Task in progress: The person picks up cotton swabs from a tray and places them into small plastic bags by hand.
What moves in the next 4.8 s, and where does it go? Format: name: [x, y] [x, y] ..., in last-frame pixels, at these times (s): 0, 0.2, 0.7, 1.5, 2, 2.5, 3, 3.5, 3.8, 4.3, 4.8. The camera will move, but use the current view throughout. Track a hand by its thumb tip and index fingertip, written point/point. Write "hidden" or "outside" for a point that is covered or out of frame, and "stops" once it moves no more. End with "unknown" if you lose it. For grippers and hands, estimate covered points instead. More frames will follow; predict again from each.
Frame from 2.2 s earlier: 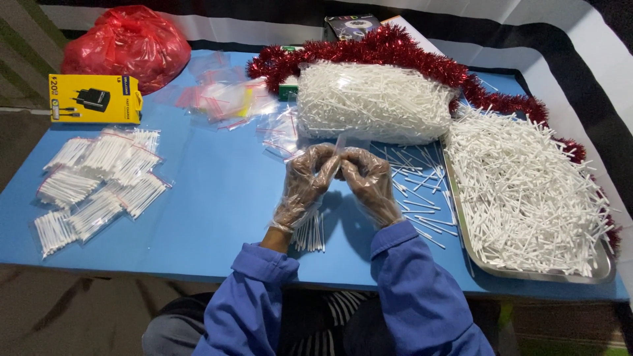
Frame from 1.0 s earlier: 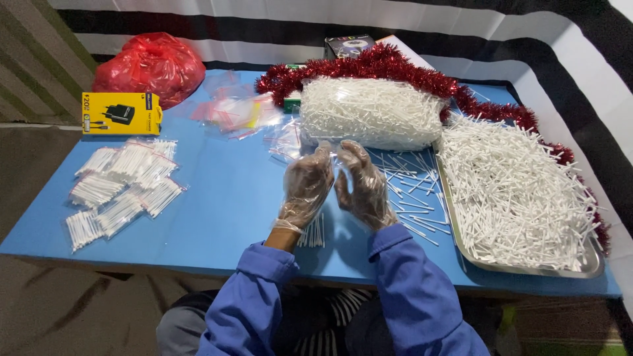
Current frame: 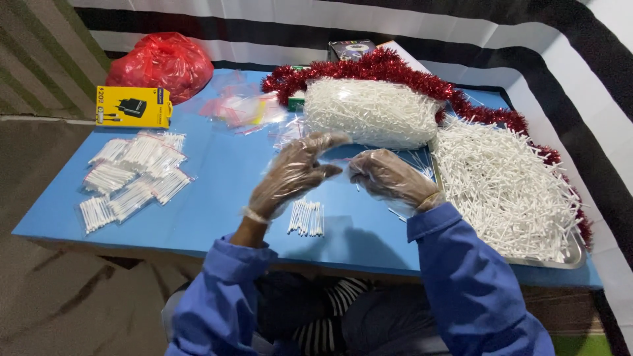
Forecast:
small clear zip bag: [339, 166] [347, 172] [343, 179] [302, 180] [299, 182] [300, 182] [307, 185] [327, 188] [332, 188] [325, 187] [323, 188]
small bunch of cotton swabs: [319, 219] [319, 219] [319, 219] [319, 219] [315, 199] [317, 200] [327, 172] [356, 151] [342, 151] [320, 166] [311, 177]
left hand: [342, 170]/[352, 138] [340, 187]/[350, 174] [338, 189]/[332, 188] [295, 177]/[296, 179] [292, 181]/[289, 183] [290, 178]/[291, 180] [298, 182]/[303, 179] [317, 187]/[322, 184] [323, 187]/[327, 187] [321, 186]/[319, 187] [317, 180]/[317, 183]
right hand: [354, 181]/[358, 181] [358, 186]/[359, 186] [348, 196]/[344, 192] [336, 188]/[335, 190] [329, 205]/[337, 205] [334, 210]/[339, 213] [342, 174]/[344, 171] [362, 157]/[364, 156] [340, 165]/[346, 160] [328, 170]/[330, 171] [332, 182]/[328, 161]

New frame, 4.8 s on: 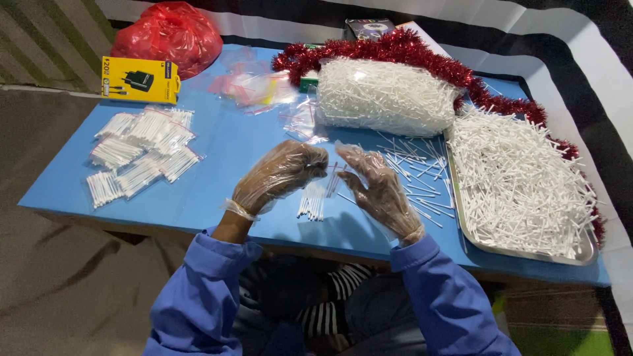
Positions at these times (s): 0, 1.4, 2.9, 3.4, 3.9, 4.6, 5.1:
small clear zip bag: [330, 180] [307, 175] [341, 184] [342, 184] [338, 182] [308, 166] [303, 167]
small bunch of cotton swabs: [332, 180] [308, 177] hidden hidden hidden hidden hidden
small bunch of cotton swabs: [318, 203] [322, 193] [350, 167] [347, 178] [340, 183] hidden hidden
small bunch of cotton swabs: [311, 202] [311, 202] [311, 202] [311, 202] [311, 202] [311, 202] [317, 190]
left hand: [325, 172]/[325, 175] [294, 166]/[296, 168] [331, 179]/[333, 178] [335, 177]/[335, 178] [331, 174]/[337, 171] [298, 162]/[300, 160] [291, 163]/[291, 163]
right hand: [340, 174]/[337, 152] [332, 197]/[336, 199] [348, 157]/[355, 157] [339, 163]/[343, 161] [341, 170]/[339, 151] [309, 204]/[326, 210] [323, 198]/[332, 201]

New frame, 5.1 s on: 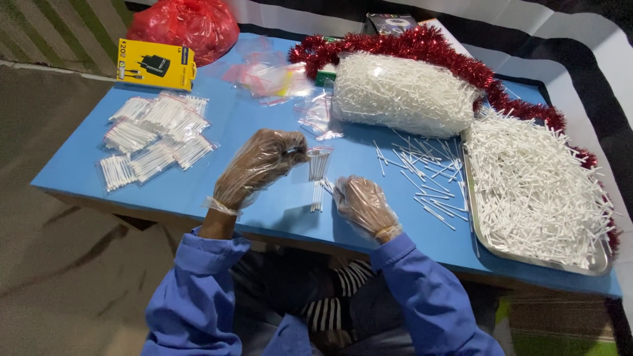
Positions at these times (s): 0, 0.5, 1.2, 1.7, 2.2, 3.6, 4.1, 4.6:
small clear zip bag: [318, 163] [318, 162] [318, 162] [336, 168] [349, 176] [360, 177] stops
small bunch of cotton swabs: [329, 187] [337, 184] [363, 170] [387, 158] [405, 154] [377, 159] [378, 163] [377, 169]
left hand: [306, 158]/[306, 158] [305, 157]/[306, 158] [305, 157]/[306, 159] [325, 164]/[324, 165] [342, 168]/[346, 169] [359, 171]/[359, 173] [359, 174]/[358, 177] [361, 176]/[360, 179]
right hand: [334, 195]/[343, 198] [333, 194]/[337, 196] [356, 171]/[348, 171] [376, 166]/[370, 167] [394, 146]/[389, 148] [362, 161]/[360, 159] [371, 158]/[373, 153] [372, 145]/[369, 142]

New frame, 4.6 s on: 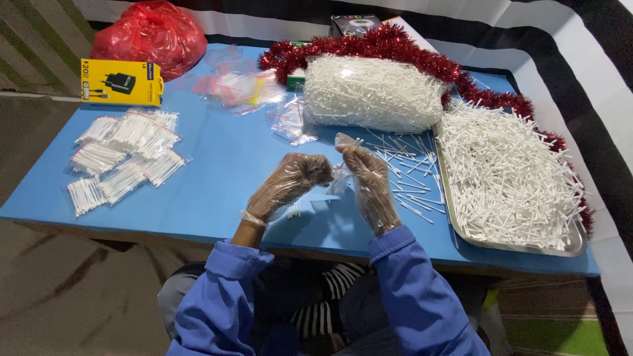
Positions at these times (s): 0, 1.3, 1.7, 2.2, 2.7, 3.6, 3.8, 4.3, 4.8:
small clear zip bag: [337, 181] [335, 176] [325, 169] [295, 161] [285, 163] [285, 165] [286, 165] [309, 168] [338, 176]
small bunch of cotton swabs: [294, 210] [294, 210] [294, 210] [294, 210] [294, 210] [309, 185] [313, 184] [356, 169] [382, 151]
white cotton swab: hidden hidden hidden [326, 176] [321, 191] stops
left hand: [335, 178]/[334, 181] [333, 173]/[332, 176] [321, 164]/[323, 168] [284, 158]/[291, 162] [273, 158]/[281, 163] [275, 162]/[282, 165] [276, 161]/[283, 164] [301, 166]/[303, 168] [333, 171]/[334, 175]
right hand: [341, 147]/[338, 145] [338, 166]/[337, 148] [338, 168]/[337, 146] [337, 183]/[340, 184] [326, 186]/[323, 192] [324, 195]/[326, 192] [325, 189]/[329, 189] [348, 170]/[348, 166] [363, 146]/[363, 142]

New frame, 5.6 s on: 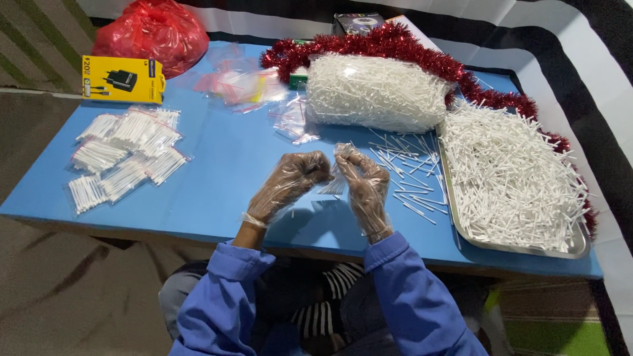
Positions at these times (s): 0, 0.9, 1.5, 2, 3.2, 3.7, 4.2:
small clear zip bag: [333, 180] [324, 175] [287, 160] [277, 159] [325, 171] [329, 173] [327, 176]
white cotton swab: hidden hidden [315, 186] [300, 188] [337, 158] [332, 167] hidden
white cotton swab: [293, 212] [293, 212] [293, 212] [293, 212] [337, 158] [332, 168] hidden
left hand: [331, 175]/[331, 173] [326, 168]/[328, 172] [287, 154]/[284, 156] [277, 151]/[271, 155] [325, 170]/[324, 170] [334, 169]/[330, 171] [331, 173]/[331, 172]
right hand: [345, 176]/[338, 157] [331, 178]/[323, 162] [324, 193]/[324, 192] [298, 200]/[307, 194] [339, 153]/[344, 153] [327, 159]/[332, 157] [331, 163]/[328, 158]

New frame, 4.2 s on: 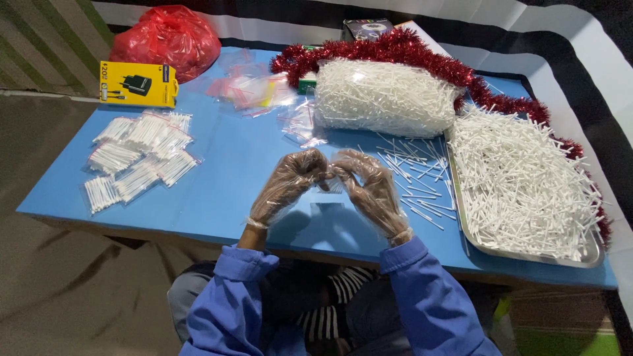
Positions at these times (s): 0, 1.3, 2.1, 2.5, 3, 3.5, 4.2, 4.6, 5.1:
left hand: [336, 177]/[335, 176] [336, 173]/[322, 132] [329, 167]/[329, 166] [326, 163]/[327, 163] [332, 175]/[331, 155] [338, 177]/[337, 161] [340, 183]/[340, 170] [355, 181]/[348, 178] [348, 177]/[347, 174]
right hand: [335, 167]/[333, 163] [309, 181]/[316, 182] [331, 176]/[327, 179] [333, 174]/[331, 177] [335, 177]/[334, 166] [344, 176]/[353, 149] [331, 177]/[328, 163] [335, 180]/[322, 167] [344, 169]/[338, 156]

